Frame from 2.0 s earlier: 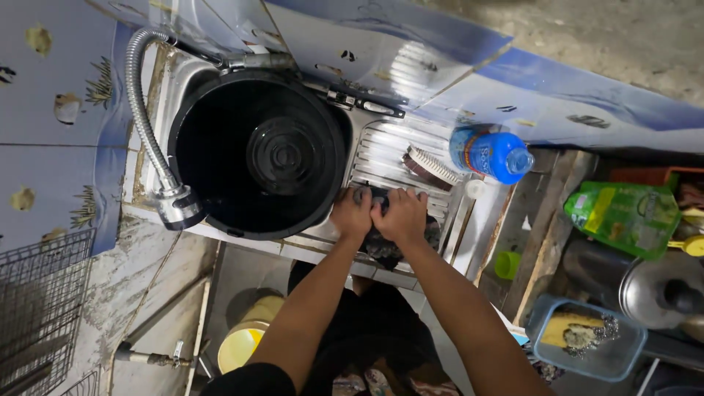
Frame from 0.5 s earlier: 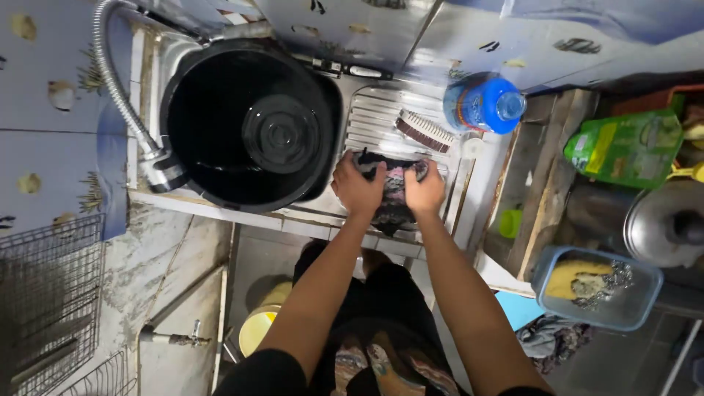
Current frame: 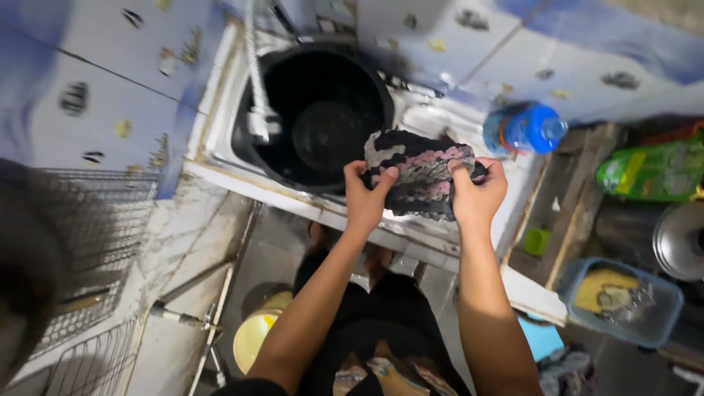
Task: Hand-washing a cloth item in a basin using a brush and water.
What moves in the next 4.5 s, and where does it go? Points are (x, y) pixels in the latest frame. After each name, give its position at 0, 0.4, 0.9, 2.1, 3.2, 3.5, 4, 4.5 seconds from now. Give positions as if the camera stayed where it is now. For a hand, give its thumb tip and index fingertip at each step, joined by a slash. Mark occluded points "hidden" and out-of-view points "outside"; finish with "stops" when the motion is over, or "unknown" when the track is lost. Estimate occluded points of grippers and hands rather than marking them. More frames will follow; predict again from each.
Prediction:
dark cloth with pink and grey stripes: (420, 174) (336, 140) (330, 134) stops
flexible chrome faucet: (254, 72) (254, 72) (254, 72) (295, 52) (285, 68) stops
left hand: (393, 171)/(366, 165) (297, 138)/(282, 132) (264, 83)/(263, 78) (315, 87)/(323, 94) (295, 153)/(283, 128) (299, 175)/(286, 156) (403, 232)/(404, 220) (535, 394)/(543, 383)
right hand: (455, 160)/(468, 162) (341, 113)/(361, 109) (312, 70)/(307, 72) (297, 91)/(303, 83) (301, 151)/(307, 123) (314, 170)/(318, 153) (414, 214)/(417, 210) outside/(579, 393)

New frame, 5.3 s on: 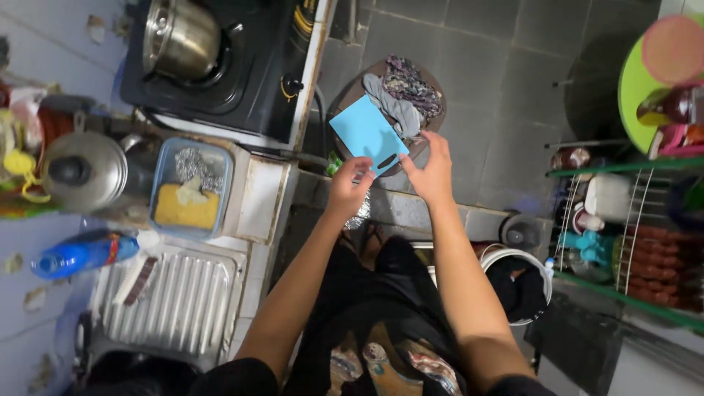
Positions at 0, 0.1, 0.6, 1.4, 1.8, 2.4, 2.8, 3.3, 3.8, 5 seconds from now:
bundle of grey and floral clothes: (404, 97) (404, 97) (404, 97) (392, 90) (287, 182) (77, 372) outside outside outside outside
left hand: (373, 173)/(369, 162) (381, 176)/(377, 163) (394, 172)/(387, 158) (372, 143)/(366, 134) (282, 153)/(316, 145) (120, 291)/(120, 258) (3, 392)/(7, 368) outside outside outside
right hand: (404, 160)/(423, 137) (406, 162)/(428, 136) (399, 170)/(429, 137) (407, 130)/(431, 112) (343, 194)/(346, 143) (186, 300)/(129, 256) outside outside outside outside

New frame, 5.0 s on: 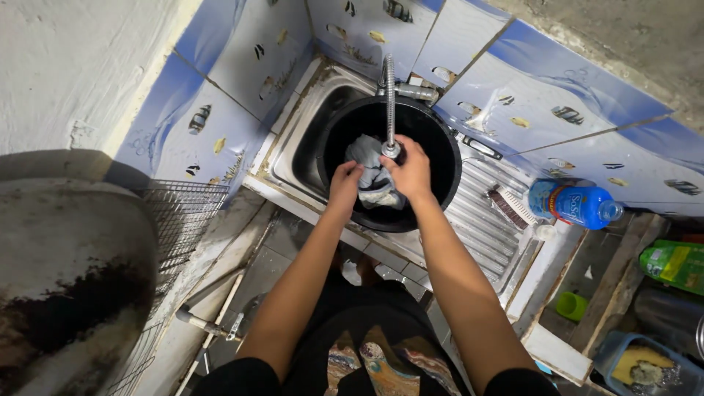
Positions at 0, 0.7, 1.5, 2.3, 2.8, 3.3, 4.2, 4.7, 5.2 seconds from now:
left hand: (360, 166)/(357, 162) (370, 174)/(368, 138) (375, 154)/(365, 151) (377, 169)/(369, 146) (379, 182)/(384, 172) (375, 185)/(375, 172) (363, 180)/(358, 175) (383, 205)/(382, 188) (372, 188)/(356, 166)

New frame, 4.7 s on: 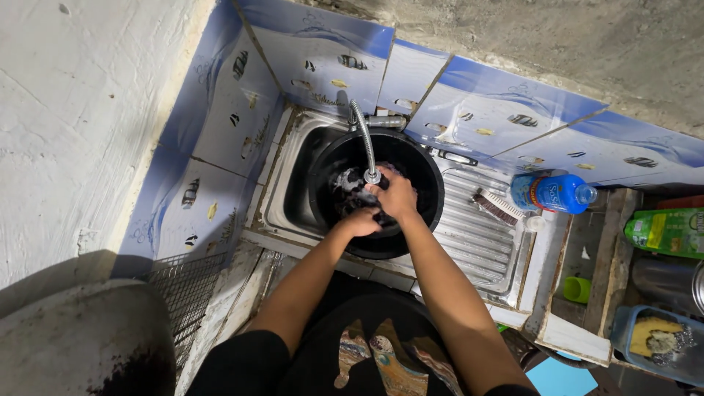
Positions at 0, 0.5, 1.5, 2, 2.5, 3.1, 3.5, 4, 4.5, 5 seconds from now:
bundle of grey and floral clothes: (357, 196) (364, 199) (365, 198) (371, 195) (364, 188) (368, 187) (365, 188) (365, 197) stops
left hand: (381, 224)/(377, 207) (366, 210)/(348, 191) (354, 210)/(345, 189) (357, 187)/(353, 164) (366, 223)/(362, 187) (371, 228)/(367, 186) (373, 227)/(361, 182) (358, 212)/(356, 202) (373, 218)/(364, 199) (375, 228)/(379, 210)
right hand: (366, 189)/(376, 169) (369, 188)/(379, 167) (368, 189)/(381, 169) (379, 184)/(390, 164) (361, 187)/(372, 167) (350, 183)/(360, 165) (375, 174)/(387, 154) (393, 179)/(405, 159) (390, 186)/(401, 167) (379, 195)/(391, 178)

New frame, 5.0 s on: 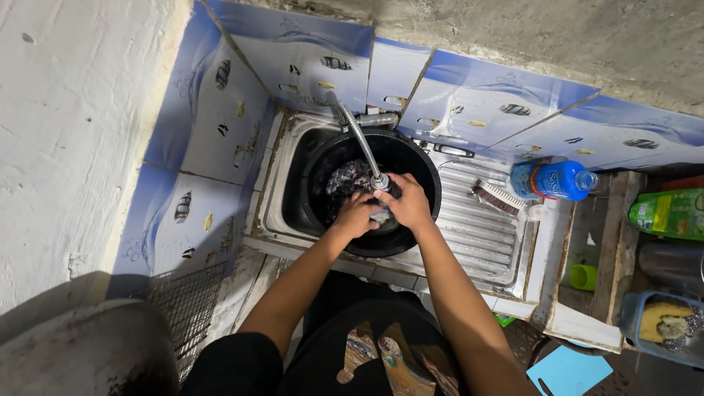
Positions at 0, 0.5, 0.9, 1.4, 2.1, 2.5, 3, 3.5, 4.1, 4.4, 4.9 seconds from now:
left hand: (375, 227)/(377, 208) (334, 184)/(338, 186) (342, 165)/(330, 161) (381, 199)/(373, 186) (373, 205)/(357, 192) (375, 194)/(372, 184) (372, 195)/(358, 183) (366, 190)/(338, 166) (382, 219)/(380, 197) (396, 235)/(394, 202) (374, 200)/(356, 193)
right hand: (375, 194)/(386, 177) (381, 193)/(391, 173) (381, 192)/(391, 172) (365, 196)/(378, 178) (365, 192)/(376, 173) (364, 192)/(374, 176) (365, 194)/(376, 176) (367, 192)/(378, 173) (373, 185)/(376, 153) (369, 191)/(367, 169) (371, 189)/(373, 170)

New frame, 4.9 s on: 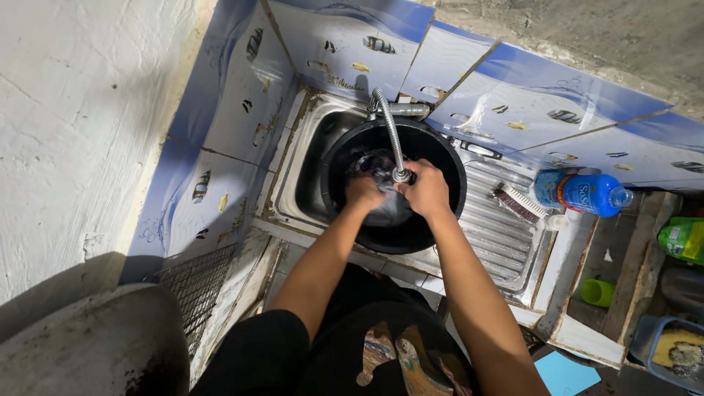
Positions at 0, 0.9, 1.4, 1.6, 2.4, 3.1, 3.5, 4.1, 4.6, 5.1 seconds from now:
left hand: (390, 196)/(371, 187) (377, 174)/(365, 181) (396, 204)/(393, 186) (399, 203)/(399, 195) (399, 174)/(377, 157) (396, 199)/(384, 166) (392, 185)/(382, 159) (383, 200)/(375, 179) (371, 212)/(370, 204) (373, 213)/(372, 203)
right hand: (396, 188)/(400, 167) (396, 187)/(404, 165) (394, 188)/(402, 166) (394, 188)/(401, 166) (400, 174)/(406, 152) (386, 175)/(392, 153) (384, 177)/(394, 159) (390, 187)/(397, 168) (397, 183)/(405, 162) (389, 198)/(400, 176)

